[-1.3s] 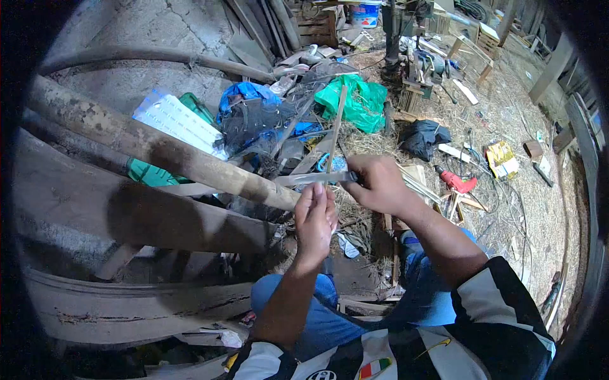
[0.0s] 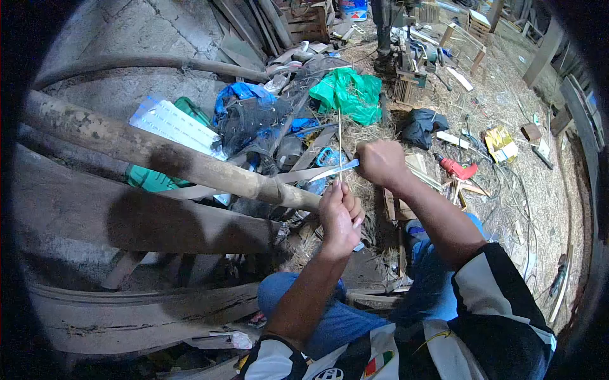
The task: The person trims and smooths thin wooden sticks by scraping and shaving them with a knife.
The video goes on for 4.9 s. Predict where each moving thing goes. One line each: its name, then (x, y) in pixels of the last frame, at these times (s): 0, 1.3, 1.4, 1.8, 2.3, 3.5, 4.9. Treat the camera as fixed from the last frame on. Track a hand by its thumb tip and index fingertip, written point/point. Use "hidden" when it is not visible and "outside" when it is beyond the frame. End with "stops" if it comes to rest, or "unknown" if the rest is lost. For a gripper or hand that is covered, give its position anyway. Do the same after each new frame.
steel-bladed knife: (346, 166) (387, 122) (382, 123) (350, 127) (322, 182) (387, 99) (336, 173)
thin wooden stick: (341, 152) (368, 166) (363, 176) (315, 147) (316, 147) (337, 152) (341, 152)
left hand: (335, 180)/(344, 190) (359, 196)/(367, 216) (353, 198)/(362, 218) (322, 184)/(336, 197) (321, 189)/(335, 192) (328, 189)/(343, 199) (326, 186)/(346, 188)
right hand: (362, 161)/(367, 161) (402, 123)/(406, 123) (414, 118)/(417, 119) (356, 139)/(363, 146) (344, 184)/(350, 172) (394, 104)/(403, 113) (353, 172)/(357, 164)

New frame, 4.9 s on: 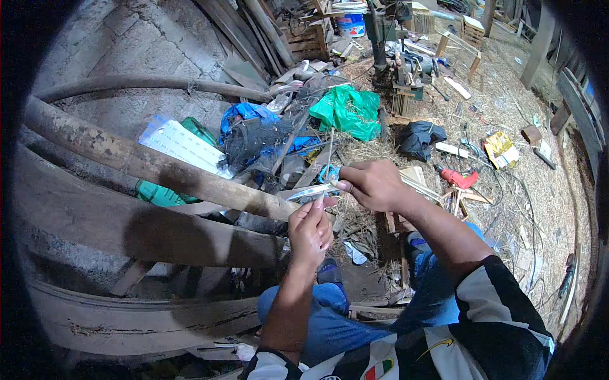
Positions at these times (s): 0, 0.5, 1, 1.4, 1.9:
steel-bladed knife: (325, 188) (344, 147) (354, 135) (317, 196) (353, 129)
right hand: (340, 186)/(345, 178) (358, 150)/(368, 149) (361, 141)/(368, 144) (334, 199)/(336, 187) (363, 133)/(375, 137)

